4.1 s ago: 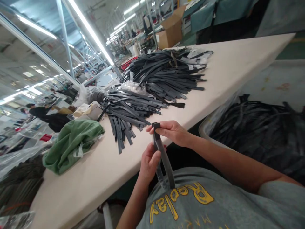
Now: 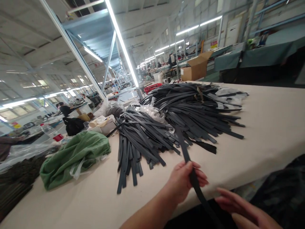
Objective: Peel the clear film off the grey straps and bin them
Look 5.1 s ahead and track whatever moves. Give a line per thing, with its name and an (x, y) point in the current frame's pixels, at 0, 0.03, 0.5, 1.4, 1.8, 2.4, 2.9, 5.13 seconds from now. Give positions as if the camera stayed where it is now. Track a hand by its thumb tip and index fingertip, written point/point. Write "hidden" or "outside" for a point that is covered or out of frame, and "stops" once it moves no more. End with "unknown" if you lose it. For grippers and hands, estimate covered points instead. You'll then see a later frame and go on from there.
grey strap: (194, 180) (201, 182) (236, 161) (237, 170) (194, 206) (178, 182) (213, 192) hidden
clear film sleeve: hidden hidden (168, 122) (143, 122) (153, 150) (174, 156) (185, 161) (170, 138)
left hand: (190, 161)/(197, 168) (203, 168)/(210, 176) (168, 122)/(169, 124) (138, 132)/(139, 133) (151, 187)/(154, 187) (172, 204)/(172, 196) (194, 187)/(192, 188) (124, 221)/(126, 207)
right hand: (227, 204)/(214, 184) (227, 204)/(214, 184) (227, 142)/(222, 146) (225, 145)/(221, 147) (177, 183)/(169, 185) (179, 189)/(175, 191) (220, 204)/(212, 209) unknown

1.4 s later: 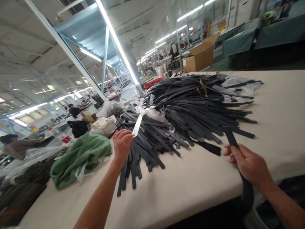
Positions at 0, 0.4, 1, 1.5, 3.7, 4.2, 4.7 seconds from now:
grey strap: (244, 175) (190, 219) (173, 190) (213, 204) hidden hidden (171, 174)
clear film sleeve: (138, 123) (147, 155) (170, 162) (182, 166) (170, 139) stops
left hand: (133, 135)/(135, 136) (145, 195)/(149, 194) (166, 215)/(169, 203) (191, 197)/(189, 197) outside/(121, 214) (59, 210)/(53, 207) (64, 214)/(67, 211)
right hand: (230, 146)/(226, 148) (171, 194)/(164, 193) (174, 199)/(171, 199) (220, 220)/(211, 222) unknown

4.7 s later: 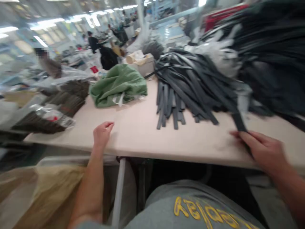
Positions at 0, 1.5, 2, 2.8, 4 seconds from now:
grey strap: (243, 134) outside outside outside (172, 177)
clear film sleeve: (243, 99) (248, 124) (252, 130) (233, 154) (164, 166)
left hand: (114, 124)/(114, 123) (290, 152)/(298, 161) outside outside (174, 177)/(173, 180)
right hand: (233, 132)/(227, 134) outside outside outside (181, 183)/(172, 171)

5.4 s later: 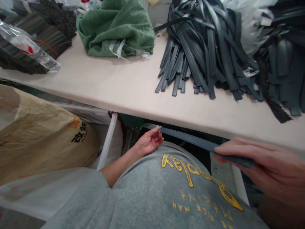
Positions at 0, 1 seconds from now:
grey strap: (200, 142) (194, 166)
clear film sleeve: (174, 134) (182, 159)
left hand: (156, 129)/(156, 130) (151, 123)/(155, 124)
right hand: (229, 154)/(215, 151) (278, 138)/(252, 142)

